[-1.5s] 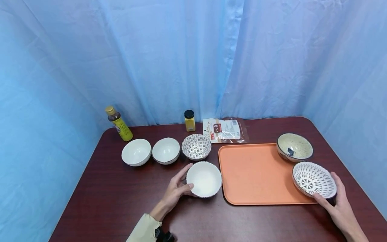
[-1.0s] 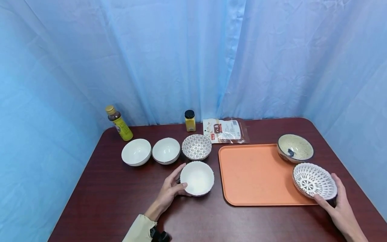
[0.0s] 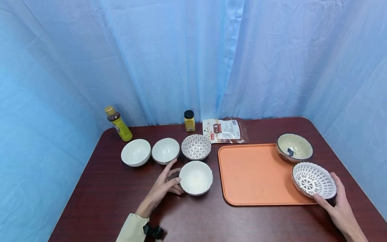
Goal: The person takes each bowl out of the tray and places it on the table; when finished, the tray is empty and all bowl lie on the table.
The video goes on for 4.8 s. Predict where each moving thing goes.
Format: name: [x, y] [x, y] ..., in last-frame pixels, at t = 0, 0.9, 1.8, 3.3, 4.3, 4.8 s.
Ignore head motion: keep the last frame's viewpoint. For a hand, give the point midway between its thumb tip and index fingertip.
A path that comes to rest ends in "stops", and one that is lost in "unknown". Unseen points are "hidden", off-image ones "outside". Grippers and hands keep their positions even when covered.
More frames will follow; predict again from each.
left hand: [182, 167] [186, 150] [248, 149] [281, 145] [288, 143] [284, 144]

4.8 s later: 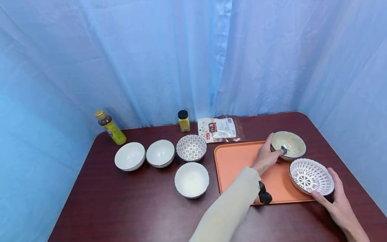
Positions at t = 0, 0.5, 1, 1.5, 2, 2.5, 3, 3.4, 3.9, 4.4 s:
greenish bowl with blue motif: [288, 145] [279, 146] [270, 150] [263, 155] [261, 161] [257, 166] [235, 163] [211, 160] [184, 160] [162, 167]
left hand: [280, 140] [272, 141] [263, 146] [256, 151] [252, 156] [247, 160] [225, 157] [201, 155] [175, 158] [153, 165]

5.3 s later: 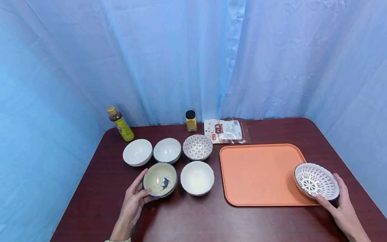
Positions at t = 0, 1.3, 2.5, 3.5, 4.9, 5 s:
left hand: [153, 178] [156, 177] [149, 159] [237, 157] [297, 169] [298, 171]

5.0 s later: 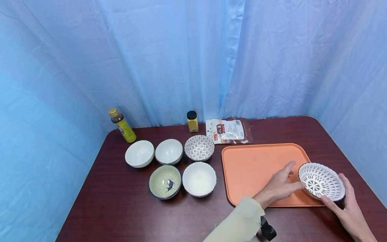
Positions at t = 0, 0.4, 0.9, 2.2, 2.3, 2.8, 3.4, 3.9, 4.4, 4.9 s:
white bowl with radial dash pattern: [321, 182] [321, 182] [321, 182] [294, 172] [292, 172] [274, 166] [229, 152] [197, 149] [161, 152] [136, 162]
left hand: [301, 171] [304, 172] [309, 172] [282, 164] [280, 163] [261, 158] [216, 146] [184, 146] [151, 151] [128, 161]
right hand: [333, 181] [337, 181] [341, 180] [328, 180] [325, 180] [319, 181] stops

